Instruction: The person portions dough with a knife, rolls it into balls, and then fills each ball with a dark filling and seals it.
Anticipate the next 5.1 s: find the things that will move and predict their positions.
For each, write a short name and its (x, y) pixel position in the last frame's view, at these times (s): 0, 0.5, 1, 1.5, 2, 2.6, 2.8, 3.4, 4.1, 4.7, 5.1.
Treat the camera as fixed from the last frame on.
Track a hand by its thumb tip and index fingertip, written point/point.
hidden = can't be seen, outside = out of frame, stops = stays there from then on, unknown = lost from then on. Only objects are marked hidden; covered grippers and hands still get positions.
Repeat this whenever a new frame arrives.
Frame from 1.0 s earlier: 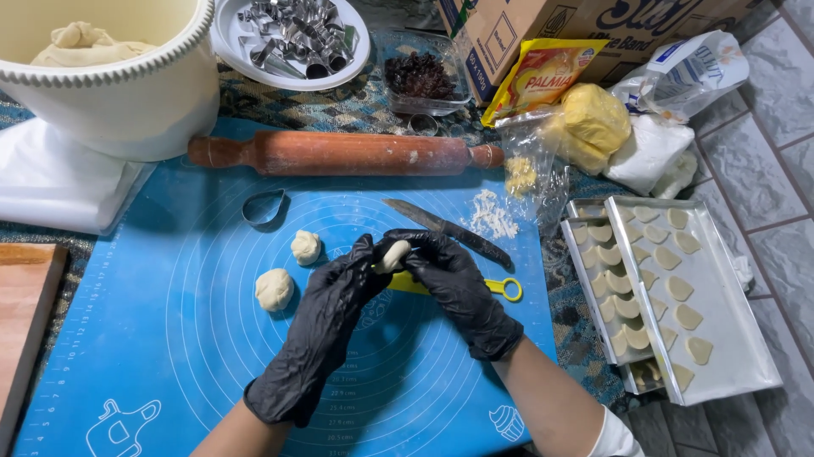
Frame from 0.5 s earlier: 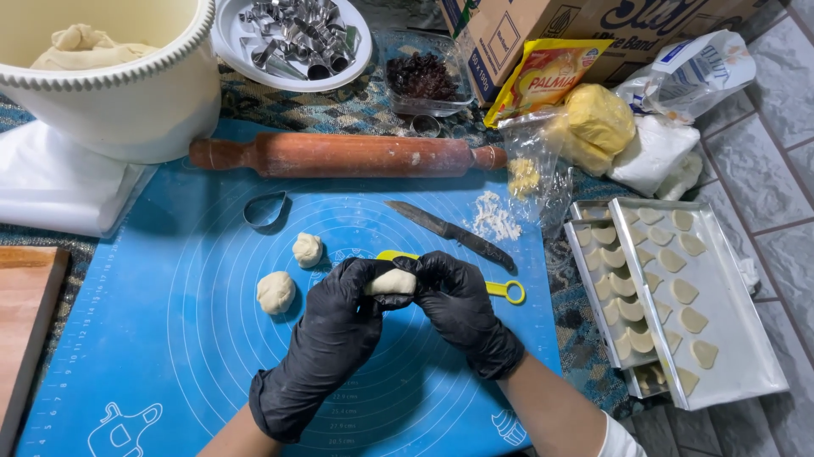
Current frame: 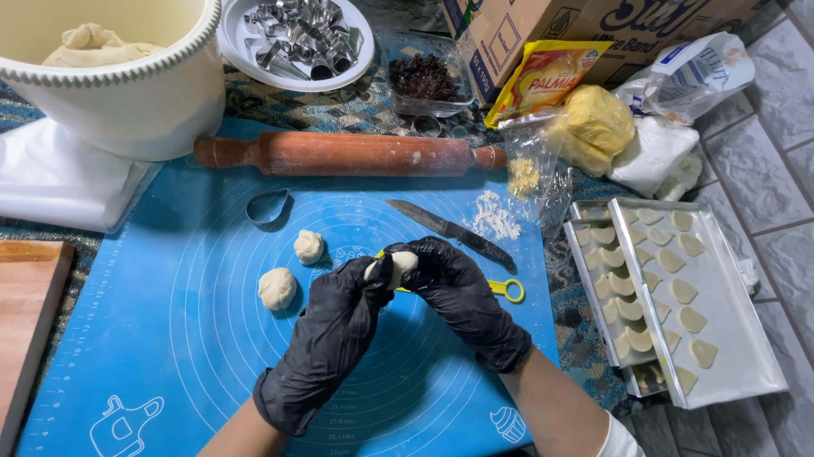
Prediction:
piece of pale dough: (398, 264) (435, 248) (399, 266) (368, 257) (369, 255) (385, 256) (376, 258) (396, 257) (396, 252) (400, 268) (405, 274)
left hand: (380, 273)/(393, 281) (402, 275)/(411, 261) (406, 279)/(403, 256) (387, 250)/(383, 240) (378, 254)/(385, 253) (371, 234)/(368, 239) (376, 237)/(374, 243) (372, 246)/(375, 261) (404, 271)/(395, 232) (409, 270)/(379, 241) (398, 279)/(401, 251)
right hand: (404, 273)/(397, 253) (438, 244)/(430, 242) (415, 261)/(383, 271) (419, 248)/(438, 238) (401, 264)/(412, 239) (415, 261)/(415, 252) (416, 252)/(417, 242) (403, 259)/(407, 241) (409, 261)/(406, 250) (395, 284)/(397, 240) (409, 264)/(404, 252)

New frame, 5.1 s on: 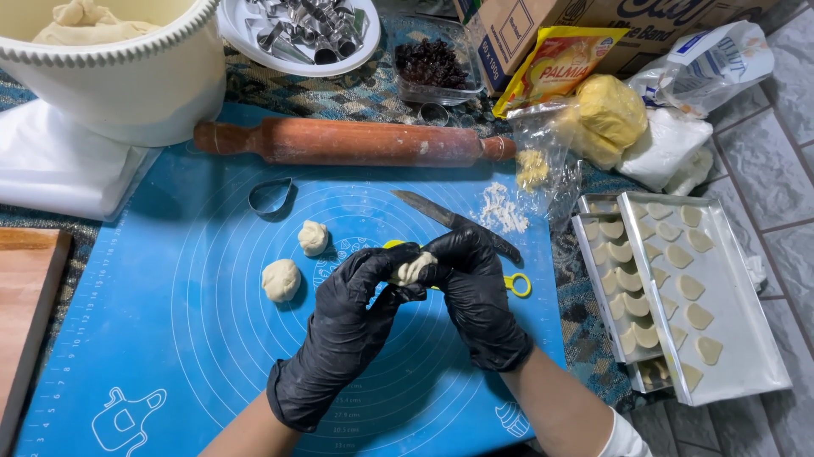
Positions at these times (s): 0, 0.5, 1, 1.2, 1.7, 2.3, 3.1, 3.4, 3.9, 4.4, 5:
piece of pale dough: (415, 268) (392, 266) (408, 249) (406, 249) (384, 261) (335, 252) (365, 248) (358, 256) (359, 256) (360, 252) (356, 240)
left hand: (408, 273)/(411, 245) (381, 263)/(378, 278) (409, 243)/(410, 239) (398, 247)/(401, 242) (409, 264)/(392, 238) (343, 229)/(350, 259) (381, 237)/(375, 228) (350, 236)/(371, 242) (351, 241)/(370, 237) (355, 242)/(366, 230) (373, 254)/(369, 218)
right hand: (418, 257)/(413, 246) (396, 271)/(397, 236) (414, 247)/(418, 222) (415, 244)/(418, 221) (395, 273)/(402, 232) (555, 182)/(565, 182) (519, 193)/(508, 168) (535, 185)/(534, 164) (502, 202)/(489, 172) (543, 186)/(532, 169) (533, 176)/(529, 160)

